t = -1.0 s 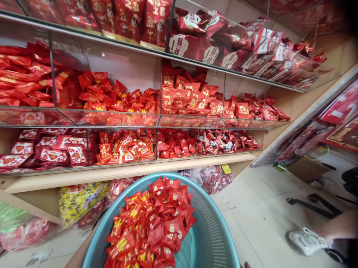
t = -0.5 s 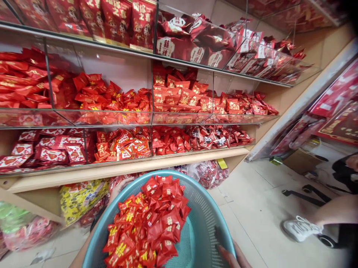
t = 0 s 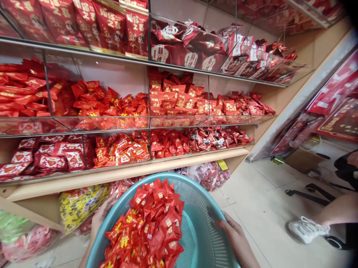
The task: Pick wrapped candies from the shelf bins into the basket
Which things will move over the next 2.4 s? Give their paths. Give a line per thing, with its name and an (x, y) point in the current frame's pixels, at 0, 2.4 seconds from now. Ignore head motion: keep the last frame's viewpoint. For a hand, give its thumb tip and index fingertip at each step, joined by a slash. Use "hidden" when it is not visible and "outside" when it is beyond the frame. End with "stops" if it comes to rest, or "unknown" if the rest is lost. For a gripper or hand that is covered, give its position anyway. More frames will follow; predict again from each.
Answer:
teal plastic basket of red candies: (163, 231) (192, 202)
right hand: (217, 221)/(210, 210) (207, 183)/(201, 181)

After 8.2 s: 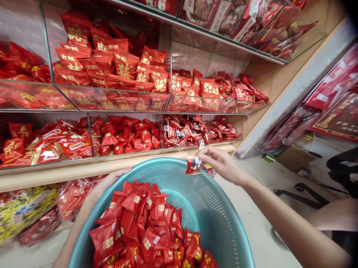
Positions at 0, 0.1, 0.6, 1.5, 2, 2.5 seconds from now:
teal plastic basket of red candies: (163, 222) (162, 223) (162, 222) (162, 214) (162, 218) (162, 222)
red, black and white wrapped candy: (194, 165) (191, 194) (193, 218) stops
left hand: (126, 189)/(130, 172) (125, 186)/(130, 173) (122, 183)/(129, 173) (123, 181)/(127, 173) (121, 186)/(127, 174) (124, 189)/(129, 172)
right hand: (201, 157)/(199, 160) (192, 183)/(194, 187) (189, 206)/(190, 207) (199, 144)/(206, 144) (202, 145)/(208, 144) (200, 146)/(208, 146)

